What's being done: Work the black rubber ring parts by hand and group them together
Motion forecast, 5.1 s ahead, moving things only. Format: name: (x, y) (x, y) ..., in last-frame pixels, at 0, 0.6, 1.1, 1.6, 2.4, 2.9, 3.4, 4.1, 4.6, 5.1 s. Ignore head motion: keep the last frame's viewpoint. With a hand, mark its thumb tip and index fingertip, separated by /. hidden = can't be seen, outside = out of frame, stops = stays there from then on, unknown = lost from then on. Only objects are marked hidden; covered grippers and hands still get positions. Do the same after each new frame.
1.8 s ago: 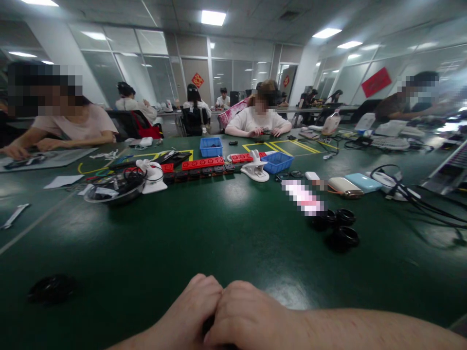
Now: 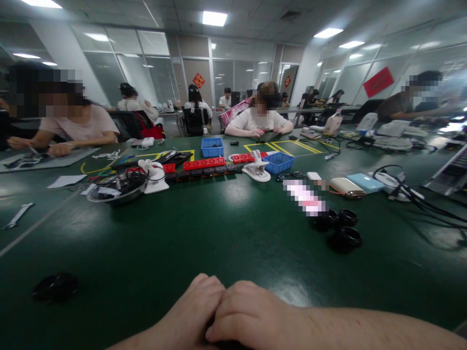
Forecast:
black threaded ring body: (229, 331) (229, 329) (228, 319) (227, 310) (228, 320) (228, 318) (227, 314) (228, 316) (227, 313) (227, 319)
black ring nut: (236, 328) (236, 326) (235, 315) (233, 306) (235, 317) (233, 316) (233, 311) (231, 314) (232, 310) (233, 318)
left hand: (229, 348)/(230, 323) outside/(234, 314) (230, 339)/(231, 319) (235, 331)/(232, 291) (230, 339)/(234, 295) (230, 335)/(231, 301) (239, 348)/(235, 290) (240, 346)/(234, 292) (234, 339)/(234, 292) (235, 336)/(234, 294)
right hand: outside/(204, 346) outside/(213, 308) outside/(208, 339) outside/(213, 288) outside/(212, 295) (223, 338)/(208, 306) (219, 348)/(215, 286) outside/(211, 297) outside/(212, 288) (222, 346)/(206, 312)

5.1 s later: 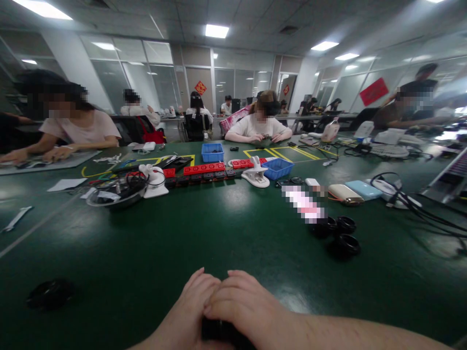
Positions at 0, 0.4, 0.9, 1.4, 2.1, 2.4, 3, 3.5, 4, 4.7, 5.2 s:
black threaded ring body: (223, 331) (224, 325) (223, 333) (224, 326) (225, 328) (222, 327) (218, 309) (209, 284) (218, 289) (216, 227) (252, 222)
black ring nut: (228, 330) (230, 321) (229, 332) (230, 323) (232, 324) (229, 323) (242, 257) (245, 263) (247, 265) stops
left hand: (230, 349)/(231, 304) outside/(232, 300) (226, 345)/(229, 309) (229, 349)/(230, 300) outside/(230, 302) (229, 346)/(230, 302) (214, 322)/(221, 294) (211, 292)/(213, 271) (217, 302)/(219, 271) (215, 308)/(199, 246) (215, 315)/(212, 253)
right hand: outside/(201, 323) outside/(212, 296) outside/(202, 326) outside/(208, 298) outside/(211, 303) outside/(209, 305) (234, 263)/(239, 247) (244, 276)/(243, 267) (215, 314)/(207, 275) (214, 228)/(215, 219) (249, 224)/(250, 218)

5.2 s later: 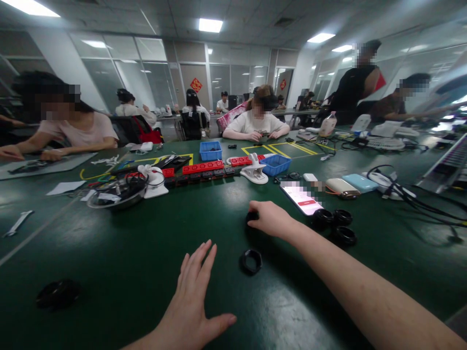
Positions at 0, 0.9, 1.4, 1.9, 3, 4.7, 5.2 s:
black threaded ring body: (252, 218) (382, 251) (367, 239) stops
black ring nut: (251, 262) (251, 262) (251, 262) (251, 262) hidden (374, 227) (365, 234)
left hand: (220, 306)/(214, 248) (225, 309)/(224, 254) unknown
right hand: (249, 220)/(251, 214) (378, 254)/(377, 247) (361, 238)/(363, 233) unknown

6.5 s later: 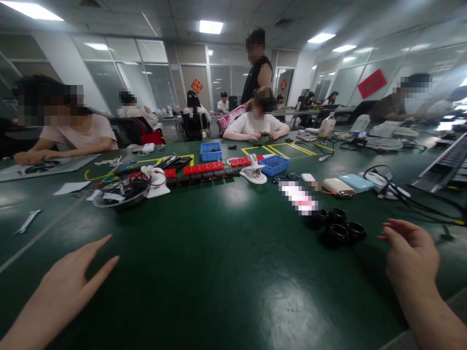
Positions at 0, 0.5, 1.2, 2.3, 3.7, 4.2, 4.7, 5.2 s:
black threaded ring with nut: (88, 272) (95, 264) (248, 265) (232, 298) (222, 289) (231, 300) (230, 297) (231, 296)
right hand: (380, 227)/(388, 222) (385, 227)/(389, 223) (309, 254)/(301, 248) (216, 319)/(223, 293) (222, 321)/(211, 320) (220, 323)/(213, 293) (218, 318)/(213, 289) (217, 316)/(215, 284)

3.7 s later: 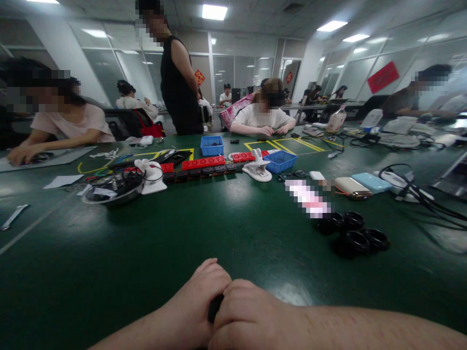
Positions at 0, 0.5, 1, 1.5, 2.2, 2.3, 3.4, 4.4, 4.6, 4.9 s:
black threaded ring with nut: (221, 311) (232, 325) (231, 321) (232, 319) (232, 316) (231, 317) (230, 319) (228, 319) (223, 328) (232, 301)
left hand: (234, 328)/(234, 311) (232, 342)/(240, 299) (240, 344)/(242, 299) (235, 330)/(242, 297) (242, 342)/(236, 302) (241, 340)/(235, 302) (239, 346)/(233, 308) (242, 347)/(231, 319) outside/(242, 336) (234, 316)/(235, 283)
right hand: outside outside/(210, 318) (216, 348)/(210, 309) (214, 348)/(213, 303) (214, 342)/(227, 310) (216, 337)/(225, 315) (215, 349)/(222, 320) outside/(218, 344) outside outside/(220, 278)

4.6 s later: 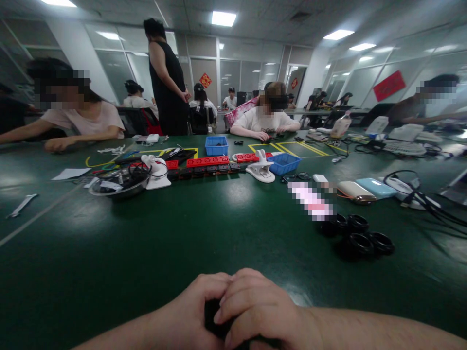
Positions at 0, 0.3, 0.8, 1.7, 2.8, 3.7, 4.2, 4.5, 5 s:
black threaded ring with nut: (225, 319) (234, 295) (229, 296) (230, 306) (233, 301) (234, 296) (232, 302) (231, 287) (231, 301)
left hand: outside/(243, 330) (234, 312)/(236, 279) (230, 304)/(236, 287) (234, 321)/(242, 287) (236, 321)/(239, 288) (231, 309)/(238, 289) (232, 308)/(241, 289) (234, 299)/(236, 273) (233, 314)/(240, 286)
right hand: outside (233, 349)/(224, 269) (240, 311)/(216, 311) (250, 329)/(217, 314) (224, 325)/(221, 292) (225, 314)/(224, 290) (246, 324)/(218, 302) (224, 317)/(219, 268) (251, 326)/(223, 307)

